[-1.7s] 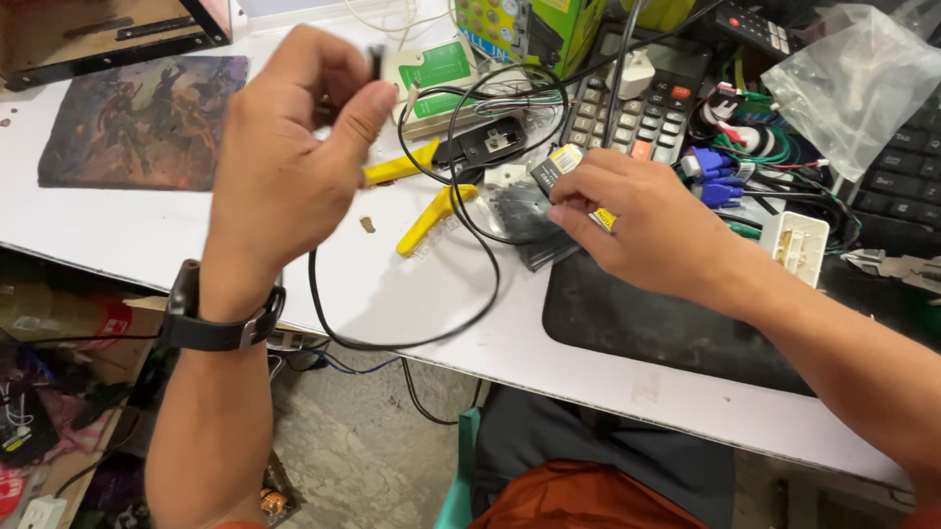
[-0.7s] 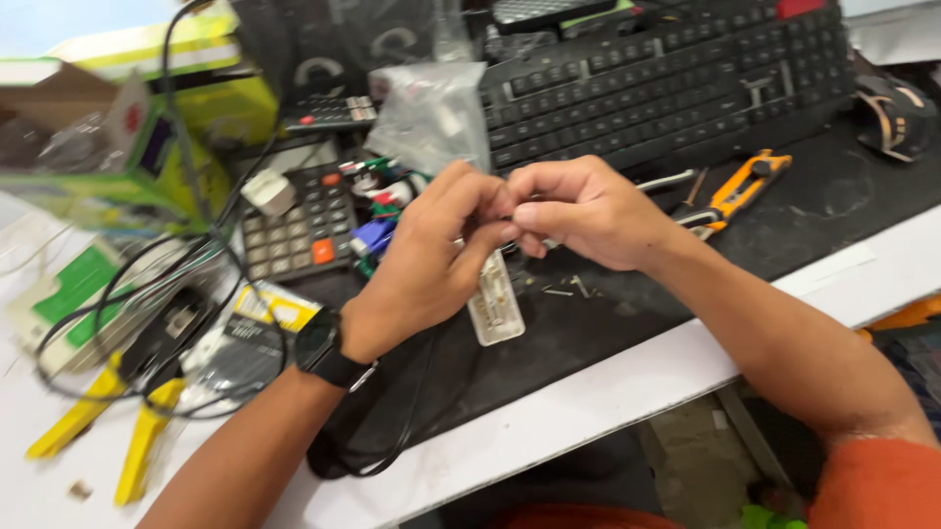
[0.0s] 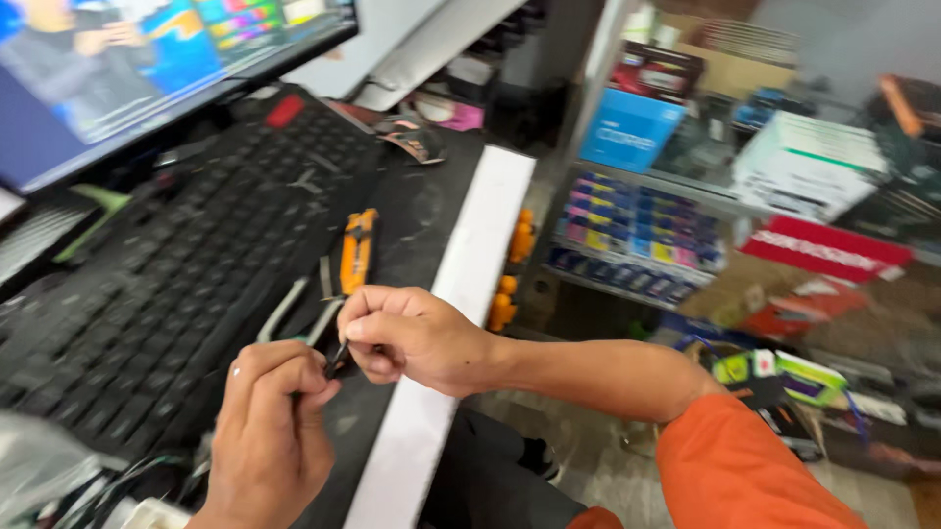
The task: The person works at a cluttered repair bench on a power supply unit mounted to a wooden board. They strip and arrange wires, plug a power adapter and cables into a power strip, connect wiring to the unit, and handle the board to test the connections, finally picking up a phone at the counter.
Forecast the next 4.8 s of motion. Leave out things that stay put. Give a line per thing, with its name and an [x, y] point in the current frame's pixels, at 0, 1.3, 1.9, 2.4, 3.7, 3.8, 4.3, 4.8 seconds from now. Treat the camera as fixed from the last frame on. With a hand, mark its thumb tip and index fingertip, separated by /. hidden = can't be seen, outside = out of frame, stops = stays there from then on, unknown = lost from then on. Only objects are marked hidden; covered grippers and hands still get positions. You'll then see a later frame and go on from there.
left hand: [323, 373]/[316, 372] outside outside outside outside outside outside outside
right hand: [356, 326]/[355, 335] outside outside outside outside outside outside outside

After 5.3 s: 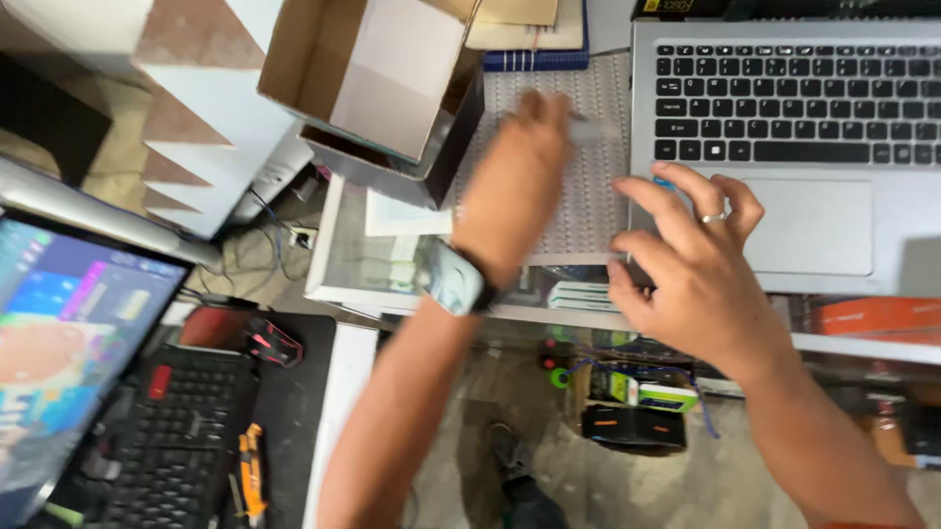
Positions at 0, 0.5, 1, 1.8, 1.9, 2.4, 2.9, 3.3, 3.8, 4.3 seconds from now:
gray USB card reader: [578, 129] [479, 288] [239, 501] outside outside hidden hidden hidden hidden hidden
left hand: [538, 142]/[551, 123] [479, 306]/[468, 269] [260, 509]/[240, 481] outside outside outside outside outside outside unknown
right hand: [612, 265]/[626, 250] [506, 278]/[496, 254] [273, 481]/[273, 477] outside outside outside outside outside outside unknown

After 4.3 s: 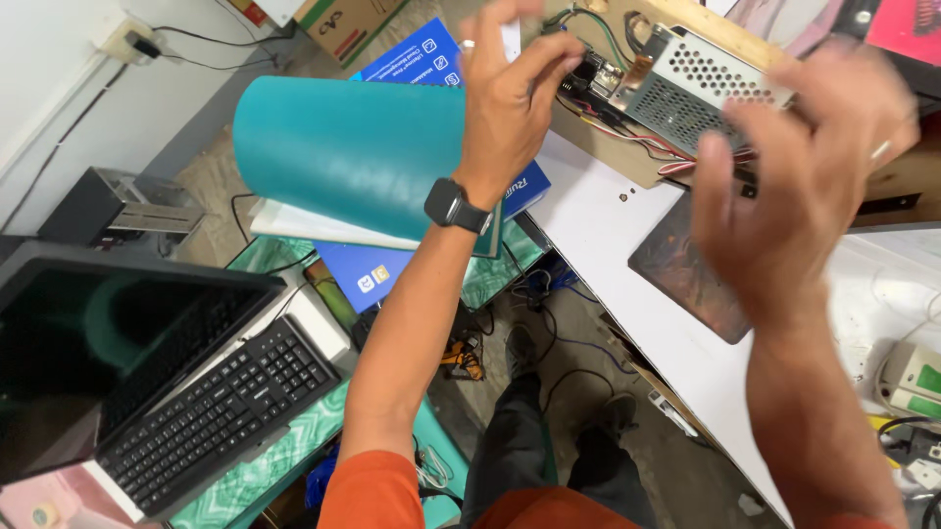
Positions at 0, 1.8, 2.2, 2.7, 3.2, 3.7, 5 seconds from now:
wooden board with power supply: [662, 91] [660, 111] [621, 162] stops
brown wooden cabinet door: [654, 385] [654, 385] [654, 385] [654, 385] [654, 385] [686, 494] outside
left hand: [573, 56]/[571, 42] [558, 88]/[574, 56] [536, 167]/[535, 155] [550, 386]/[558, 381] [574, 444]/[579, 436] [571, 460]/[570, 447] [600, 513]/[606, 508]
right hand: [714, 151]/[731, 122] [703, 153]/[716, 111] [730, 188]/[738, 156] [641, 380]/[651, 339] [634, 398]/[648, 355] [585, 458]/[589, 450] [659, 472]/[666, 464]

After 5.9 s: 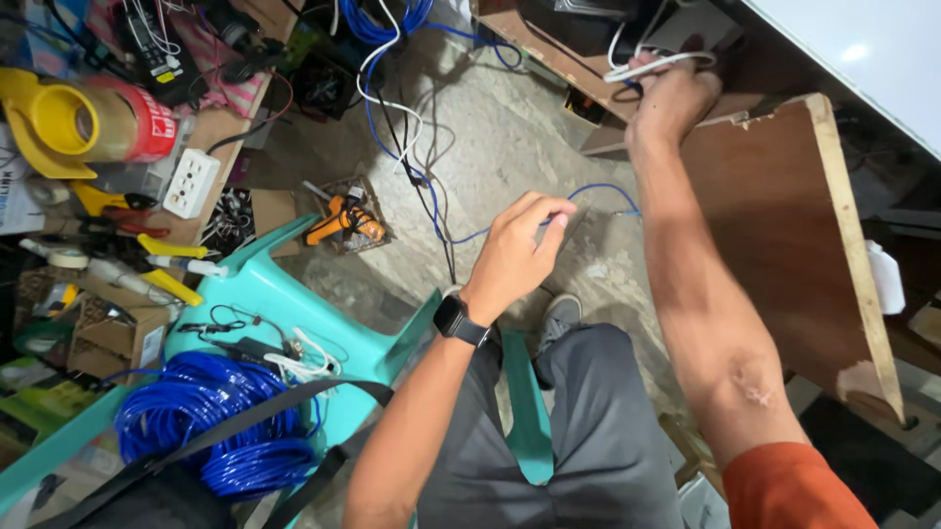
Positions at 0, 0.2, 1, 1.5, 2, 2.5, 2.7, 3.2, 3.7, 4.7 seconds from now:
white network device with cable: [669, 51] [667, 62] [496, 130] [483, 12] outside outside outside outside hidden hidden
left hand: [561, 218]/[568, 207] [565, 217]/[571, 205] [526, 192]/[518, 147] [437, 19]/outside outside outside outside outside outside unknown
right hand: [692, 25]/[680, 27] [679, 62]/[692, 54] [532, 331]/[534, 282] [744, 131]/[678, 112] outside outside outside outside unknown

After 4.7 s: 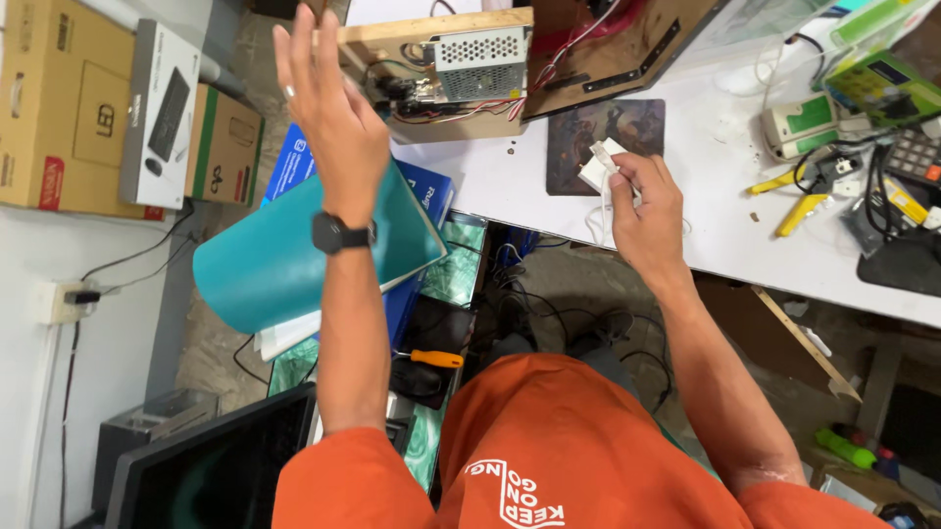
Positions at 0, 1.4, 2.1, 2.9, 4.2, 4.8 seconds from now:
wooden board with power supply: [438, 76] [430, 87] [444, 116] [444, 116] [450, 81] [456, 82]
left hand: [344, 90]/[338, 26] [389, 100]/[359, 54] [596, 195]/[584, 173] [608, 192]/[591, 166] [383, 112]/[345, 83] [453, 203]/[430, 167]
right hand: [615, 178]/[614, 161] [630, 171]/[636, 162] [649, 209]/[648, 200] [637, 193]/[634, 178] outside outside

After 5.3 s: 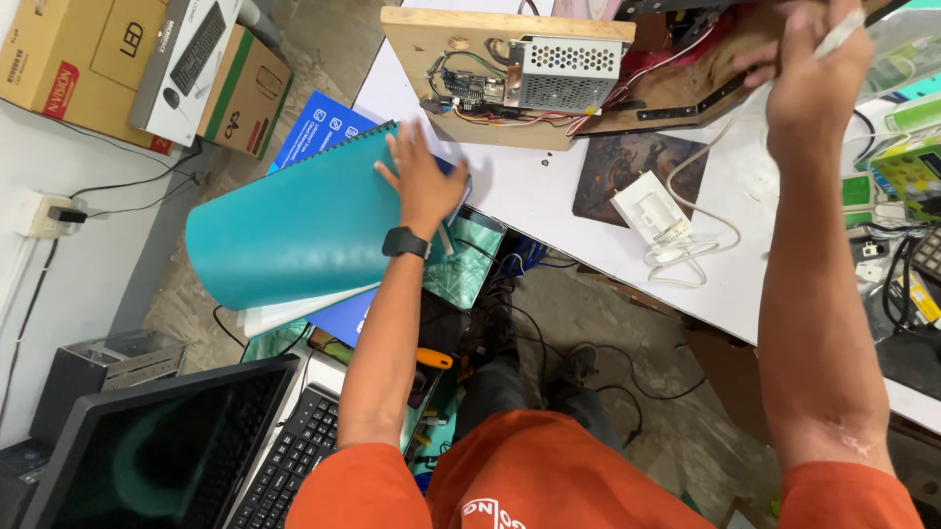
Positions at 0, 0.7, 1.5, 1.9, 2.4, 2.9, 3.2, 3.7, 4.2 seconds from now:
white network device with cable: [651, 213] [659, 213] [658, 217] [631, 213] [654, 215] [668, 217] stops
wooden board with power supply: [504, 78] [520, 93] [530, 96] [523, 97] [496, 91] [479, 92] [497, 108] [499, 112] [501, 115]
left hand: [461, 160]/[417, 115] [461, 144]/[410, 106] [460, 141]/[417, 105] [439, 132]/[419, 104] [450, 127]/[409, 98] [448, 127]/[412, 92] [460, 144]/[424, 112] [459, 170]/[422, 134] [466, 178]/[450, 146]
right hand: [800, 17]/outside [575, 177]/[563, 161] [586, 131]/[588, 119] [607, 140]/[607, 125] [817, 14]/[791, 60] [820, 10]/[812, 55] [850, 3]/[834, 39] [755, 71]/[749, 75] [670, 144]/[664, 126]

